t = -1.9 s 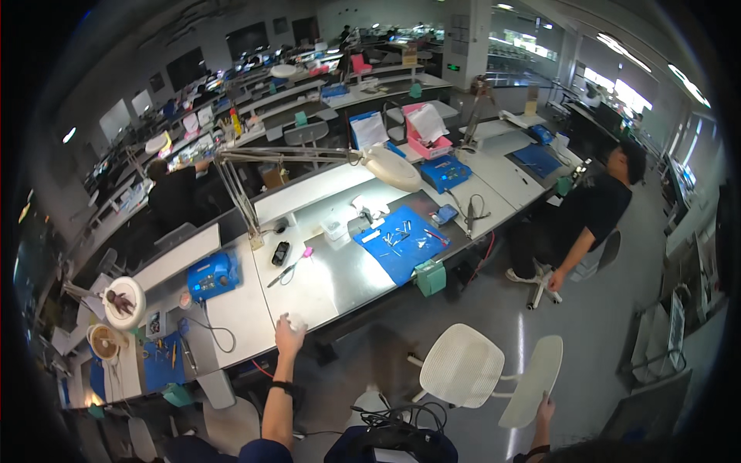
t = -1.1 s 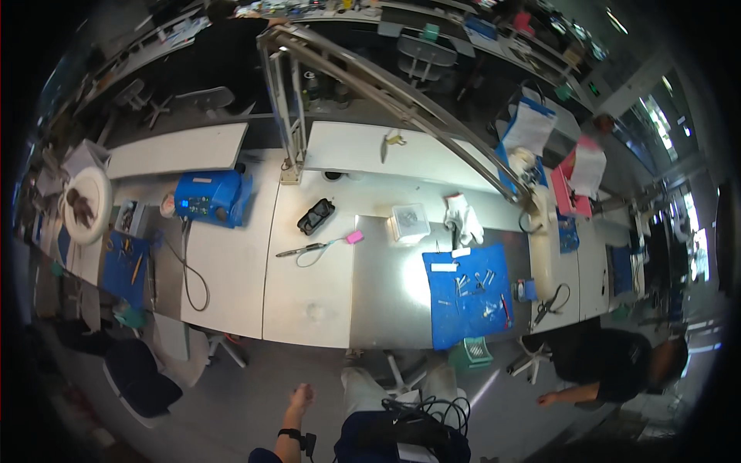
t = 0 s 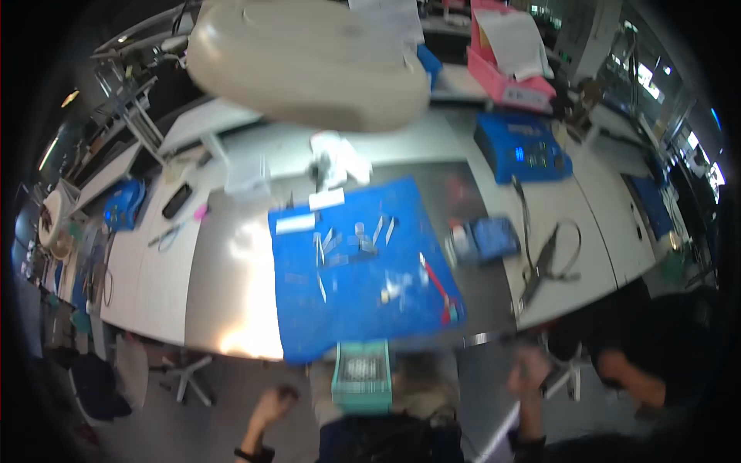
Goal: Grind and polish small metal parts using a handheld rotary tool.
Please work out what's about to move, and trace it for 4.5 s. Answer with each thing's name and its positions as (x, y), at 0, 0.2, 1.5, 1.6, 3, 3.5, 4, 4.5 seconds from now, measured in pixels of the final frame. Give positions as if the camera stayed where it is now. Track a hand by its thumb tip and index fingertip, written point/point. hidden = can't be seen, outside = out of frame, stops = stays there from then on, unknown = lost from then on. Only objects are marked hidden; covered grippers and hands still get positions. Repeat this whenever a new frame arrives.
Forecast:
dark grey handheld rotary tool: (540, 266) (540, 266) (438, 357) (445, 344) (398, 336) (421, 321) (406, 302) (412, 309)
small tooth-shaped crown: (386, 295) (386, 295) (386, 295) (386, 295) (386, 295) (378, 313) (368, 334) (378, 344)
left hand: (293, 398)/(296, 399) (265, 388)/(270, 393) (292, 305)/(307, 377) (308, 293)/(310, 354) (300, 310)/(300, 295) (370, 317)/(378, 295) (362, 347)/(363, 333) (372, 354)/(374, 337)
right hand: (505, 363)/(503, 354) (554, 310)/(551, 290) (432, 364)/(446, 356) (440, 353)/(453, 347) (402, 356)/(419, 352) (413, 347)/(429, 347) (384, 338)/(382, 329) (387, 347)/(385, 340)

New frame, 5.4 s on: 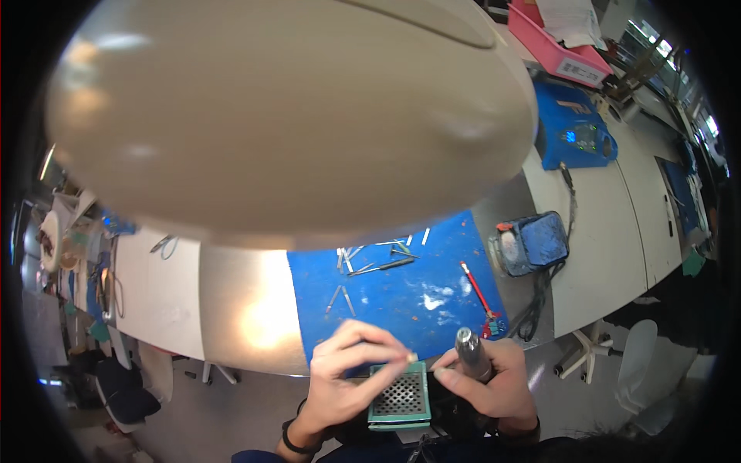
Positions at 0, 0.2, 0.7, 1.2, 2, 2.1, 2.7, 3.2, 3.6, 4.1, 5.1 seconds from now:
dark grey handheld rotary tool: (472, 354) (455, 340) (437, 357) (440, 375) (444, 383) (448, 381) (473, 404) (492, 432) (489, 345) (460, 351) (457, 342)
small tooth-shaped crown: (411, 357) (363, 315) (363, 315) (363, 315) (363, 315) (363, 315) (363, 315) (363, 315) (379, 329) (400, 347) (405, 339)
thin pink-tipped grinding bur: (332, 299) (332, 299) (355, 315) (379, 365) (387, 382) (388, 381) (410, 346) (427, 316) (439, 293) (397, 303) (392, 302)
left hand: (401, 365)/(402, 355) (352, 327)/(352, 313) (338, 331)/(337, 326) (354, 362)/(354, 360) (361, 383)/(369, 374) (364, 385)/(373, 376) (497, 393)/(429, 428) (451, 375)/(452, 433) (372, 338)/(368, 317) (395, 353)/(391, 345) (400, 344)/(402, 325)
right hand: (440, 378)/(441, 369) (440, 362)/(441, 353) (428, 373)/(437, 360) (429, 393)/(431, 375) (448, 394)/(448, 381) (449, 393)/(449, 380) (449, 443)/(443, 424) (500, 437)/(459, 363) (465, 324)/(461, 293) (421, 333)/(421, 302) (410, 340)/(412, 309)

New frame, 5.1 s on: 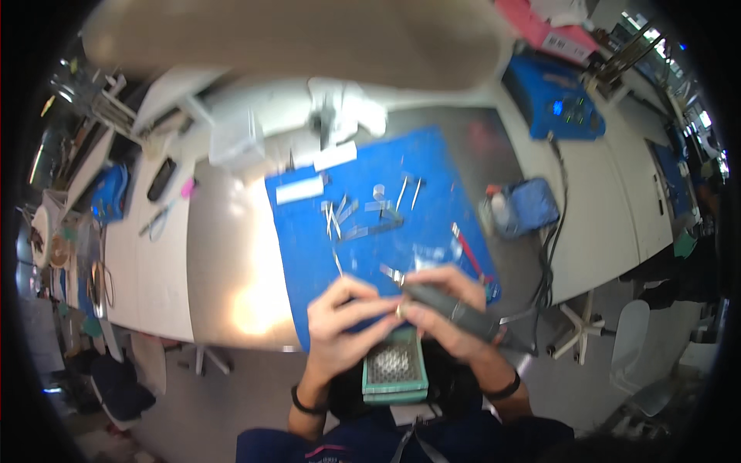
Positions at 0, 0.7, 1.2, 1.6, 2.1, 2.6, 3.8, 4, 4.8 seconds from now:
dark grey handheld rotary tool: (456, 313) (466, 296) (467, 303) (466, 305) (479, 307) (458, 325) (481, 350) stops
small tooth-shaped crown: (401, 310) hidden hidden hidden hidden hidden (399, 323) stops
thin pink-tipped grinding bur: (387, 271) (411, 254) (407, 258) (406, 255) (421, 253) (379, 282) (407, 322) (406, 327) (406, 328)
beige swing-arm magnifier lamp: (295, 29) outside hidden outside outside stops
left hand: (395, 317)/(397, 296) (319, 20)/(322, 29) unknown
right hand: (406, 312)/(408, 278) (422, 292)/(429, 259) (418, 295)/(423, 264) (419, 295)/(426, 263) (431, 292)/(440, 260) (398, 322)/(401, 286) (439, 343)/(434, 320) (436, 347)/(430, 326) (432, 350)/(423, 330)

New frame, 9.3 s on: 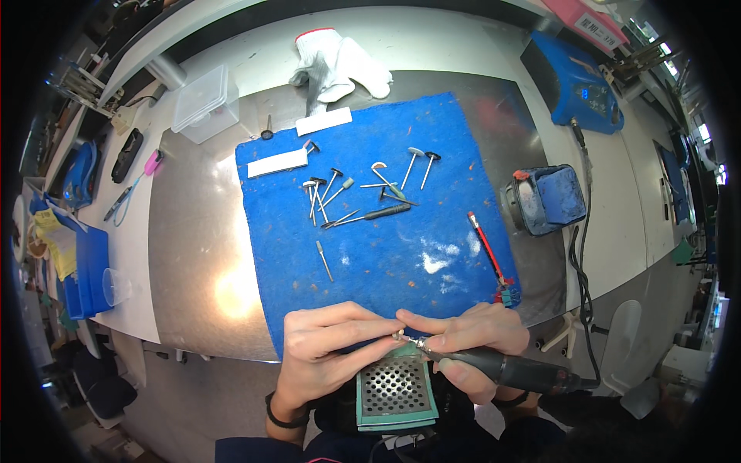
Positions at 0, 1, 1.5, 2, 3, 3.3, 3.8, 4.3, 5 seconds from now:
dark grey handheld rotary tool: (500, 368) (503, 366) (501, 367) (501, 366) (501, 367) (501, 366) (501, 365) (501, 368) (474, 333)
thin pink-tipped grinding bur: (408, 338) (411, 338) (410, 338) (409, 338) (410, 339) (410, 339) (411, 337) (410, 341) (388, 291)
right hand: (440, 364)/(429, 341) (443, 364)/(431, 338) (441, 364)/(430, 340) (444, 364)/(430, 341) (444, 367)/(432, 342) (443, 365)/(430, 339) (442, 362)/(430, 336) (441, 367)/(430, 341) (405, 338)/(410, 291)

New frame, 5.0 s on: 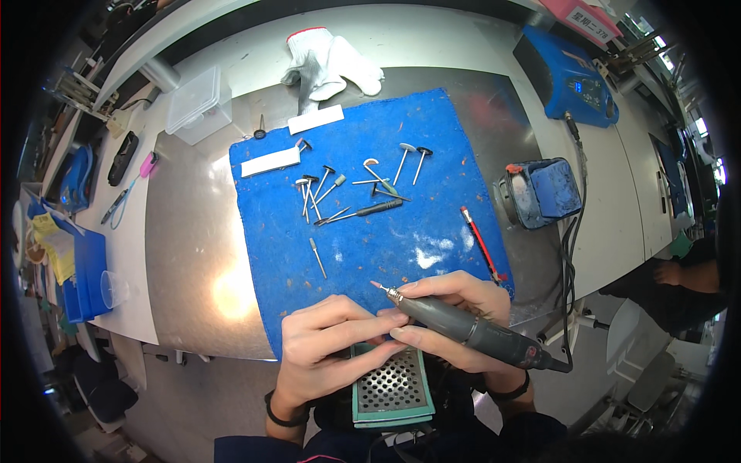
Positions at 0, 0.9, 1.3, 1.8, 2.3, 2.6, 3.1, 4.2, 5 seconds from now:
dark grey handheld rotary tool: (468, 329) (496, 360) stops
thin pink-tipped grinding bur: (380, 287) (402, 330) (403, 332) (403, 334) (404, 333) (402, 334) (403, 335) stops
right hand: (398, 334)/(402, 287) (439, 359)/(429, 333) (439, 359)/(427, 333) (440, 362)/(427, 336) (441, 362)/(427, 336) (441, 361)/(428, 336) (442, 360)/(428, 335) (441, 358)/(427, 333) (448, 360)/(434, 334)

